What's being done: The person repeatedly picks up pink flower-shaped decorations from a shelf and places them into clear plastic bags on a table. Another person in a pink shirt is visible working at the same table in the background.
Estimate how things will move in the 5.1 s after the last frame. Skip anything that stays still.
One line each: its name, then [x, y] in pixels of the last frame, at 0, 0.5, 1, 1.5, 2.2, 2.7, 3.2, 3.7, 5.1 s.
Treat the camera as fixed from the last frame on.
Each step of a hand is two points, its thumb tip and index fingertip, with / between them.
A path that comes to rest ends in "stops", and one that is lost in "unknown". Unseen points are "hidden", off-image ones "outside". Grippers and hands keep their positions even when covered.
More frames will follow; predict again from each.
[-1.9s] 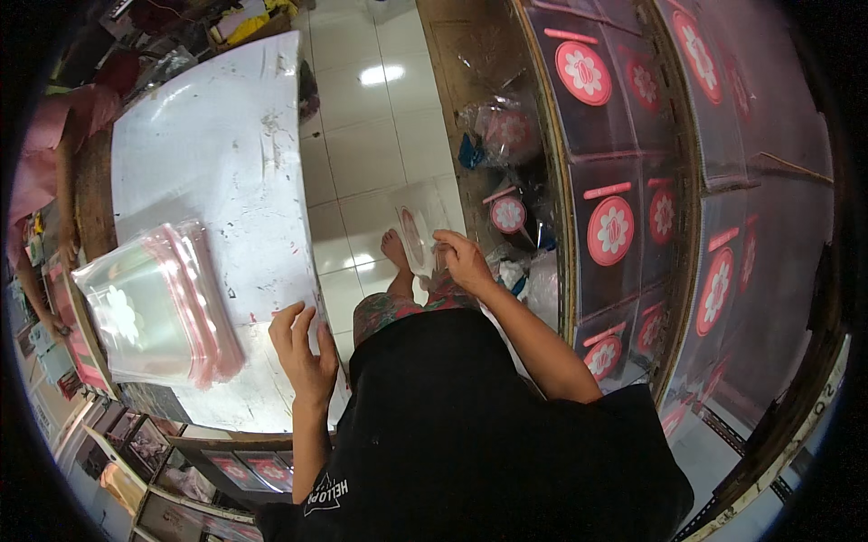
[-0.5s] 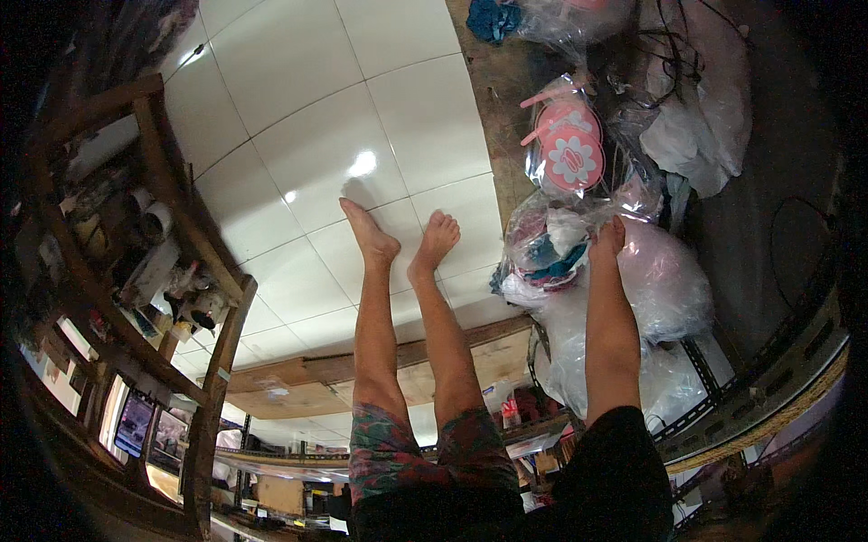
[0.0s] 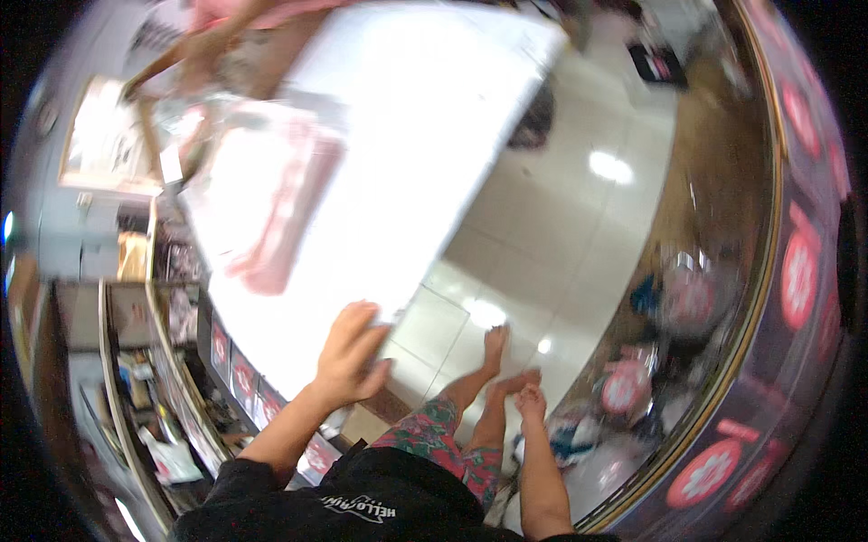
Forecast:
clear plastic bag with pink flower print: hidden [200, 202] [221, 201] [393, 222] [723, 376] [755, 511] [722, 527] [713, 533] hidden
left hand: [384, 358]/[382, 325] [251, 244]/[197, 211] [279, 251]/[267, 226] [407, 382]/[434, 372] [455, 359]/[481, 322] [462, 203]/[447, 159] [447, 192]/[440, 156] [448, 193]/[436, 159] [476, 228]/[460, 183]
right hand: [529, 390]/[525, 385] [602, 363]/[604, 356] [516, 363]/[519, 351] [440, 420]/[445, 369] unknown

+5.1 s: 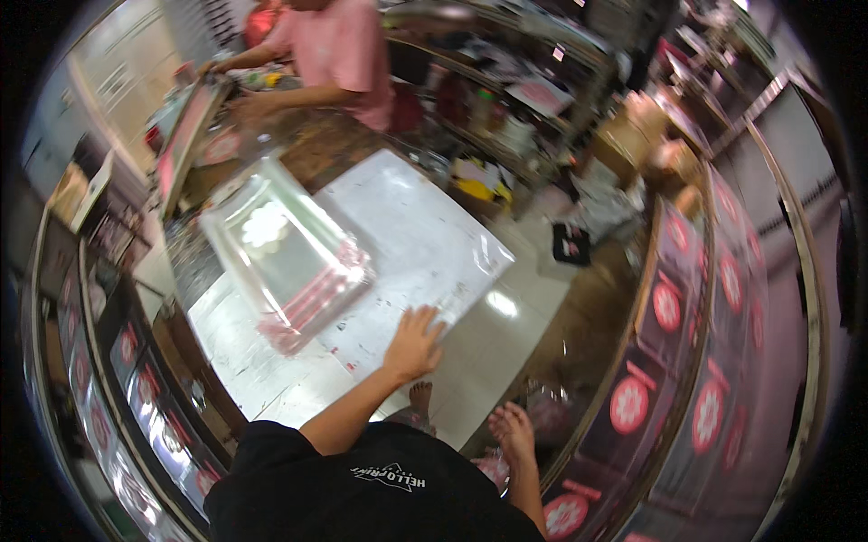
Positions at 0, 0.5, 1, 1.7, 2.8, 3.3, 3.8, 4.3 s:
clear plastic bag with pink flower print: [220, 146] [220, 146] [264, 178] [415, 265] [738, 406] [722, 463] [719, 463] [732, 451]
left hand: [439, 349]/[441, 323] [440, 341]/[442, 324] [275, 228]/[263, 189] [482, 316]/[493, 301] [460, 303]/[460, 282] [450, 298]/[442, 277] stops
right hand: [507, 412]/[505, 406] [524, 397]/[522, 400] [489, 393]/[489, 387] [497, 323]/[499, 296] [751, 470]/[759, 460] [706, 527]/[714, 529] [704, 524]/[712, 524] [749, 473]/[751, 471]

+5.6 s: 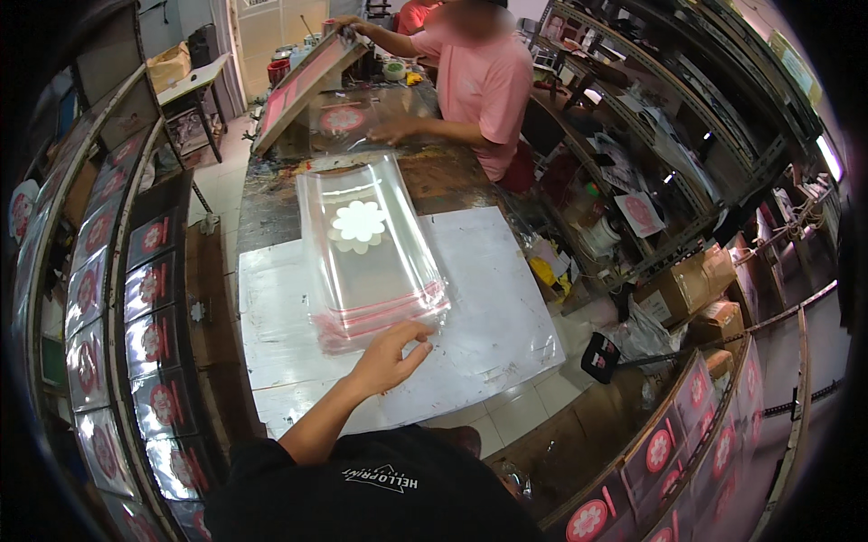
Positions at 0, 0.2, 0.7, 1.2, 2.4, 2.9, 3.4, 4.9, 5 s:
clear plastic bag with pink flower print: [343, 119] [343, 119] [378, 152] [517, 285] outside outside outside outside outside
left hand: [427, 347]/[428, 332] [427, 326]/[426, 304] [368, 214]/[369, 176] [490, 339]/[507, 326] [490, 410]/[510, 397] [487, 415]/[503, 406] [485, 414]/[502, 407] [484, 411]/[492, 398] [478, 409]/[485, 396]
right hand: [496, 475]/[494, 477] [503, 478]/[502, 481] [487, 476]/[487, 475] [515, 431]/[517, 409] unknown

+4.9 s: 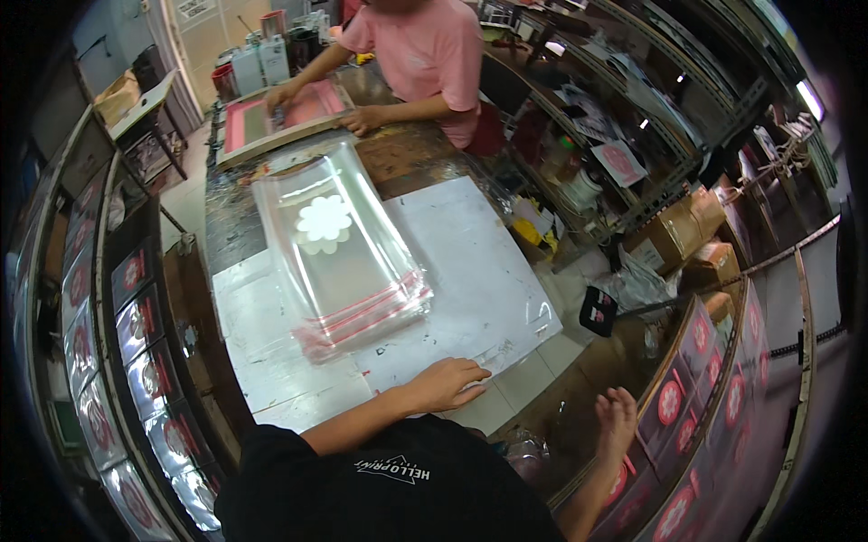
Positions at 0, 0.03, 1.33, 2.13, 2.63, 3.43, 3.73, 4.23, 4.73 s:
clear plastic bag with pink flower print: hidden hidden [278, 108] [337, 134] [453, 247] [702, 347] [756, 378] [741, 442] [734, 448]
left hand: [483, 390]/[489, 375] [476, 389]/[481, 374] [427, 366]/[433, 357] [323, 197]/[318, 161] [462, 297]/[467, 284] [606, 359]/[619, 339] [573, 368]/[576, 357] [580, 372]/[581, 363] [572, 379]/[573, 372]
right hand: [621, 409]/[624, 397] [607, 400]/[610, 389] [481, 439]/[483, 432] [481, 437]/[481, 431] [519, 391]/[514, 376] [717, 347]/[716, 334] [761, 420]/[766, 411] [722, 502]/[725, 503] [703, 506]/[704, 507]

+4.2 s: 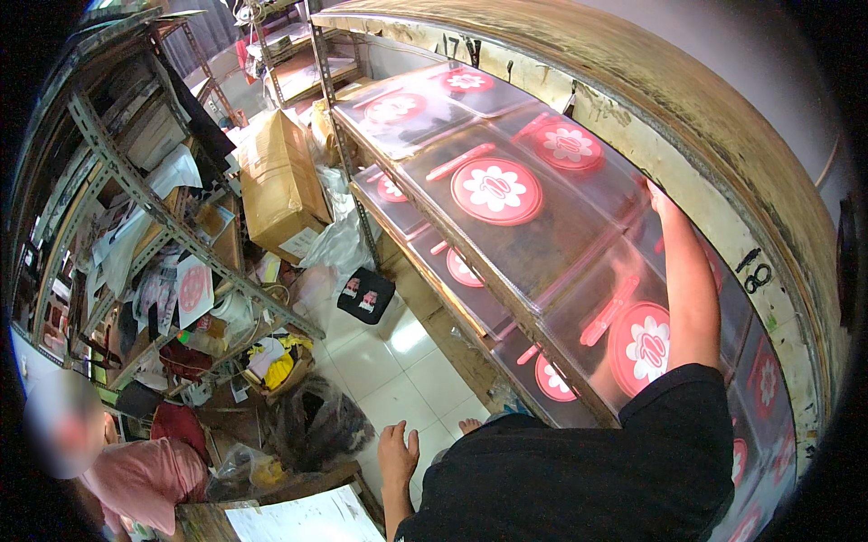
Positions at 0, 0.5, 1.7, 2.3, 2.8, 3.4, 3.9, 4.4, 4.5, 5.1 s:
clear plastic bag with pink flower print: [571, 148] [575, 149] hidden hidden [548, 170] stops
left hand: [415, 434]/[405, 425] [424, 435]/[416, 428] [424, 437]/[415, 428] outside outside outside stops
right hand: [649, 163]/[650, 156] [643, 185]/[643, 181] [449, 179]/[435, 171] [360, 376]/[366, 377] [449, 428]/[458, 425] unknown

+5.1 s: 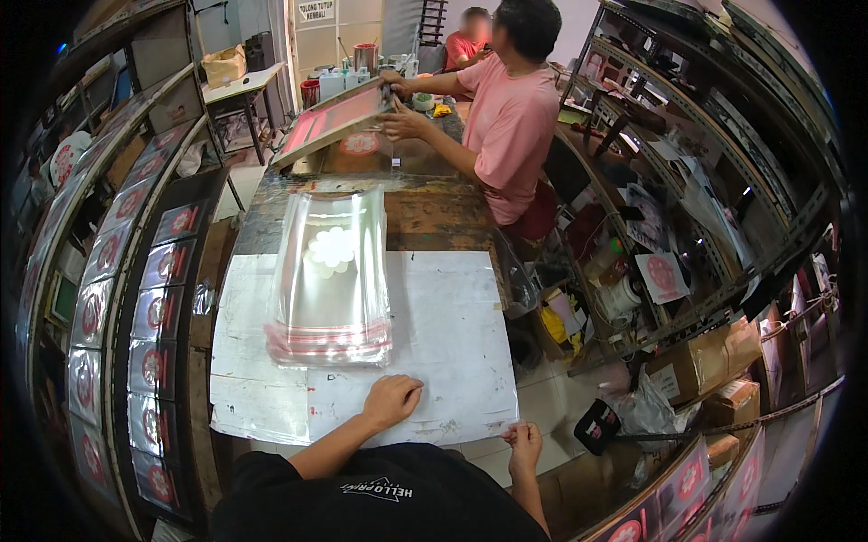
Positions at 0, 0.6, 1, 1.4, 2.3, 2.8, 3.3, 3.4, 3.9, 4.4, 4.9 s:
clear plastic bag with pink flower print: [361, 142] [361, 142] [361, 142] [355, 188] [510, 352] [599, 440] [705, 521] [707, 533] outside stops
left hand: [419, 391]/[419, 388] [419, 390]/[421, 386] [379, 296]/[370, 268] [357, 242]/[354, 196] [503, 404]/[501, 399] [531, 484]/[557, 465] [508, 438]/[519, 425] [506, 438]/[516, 425] [504, 441]/[515, 430] stops
right hand: [524, 421]/[516, 427] [521, 418]/[514, 426] [521, 419]/[514, 427] [519, 420]/[512, 427] [519, 416]/[522, 394] [617, 478]/[624, 464] unknown

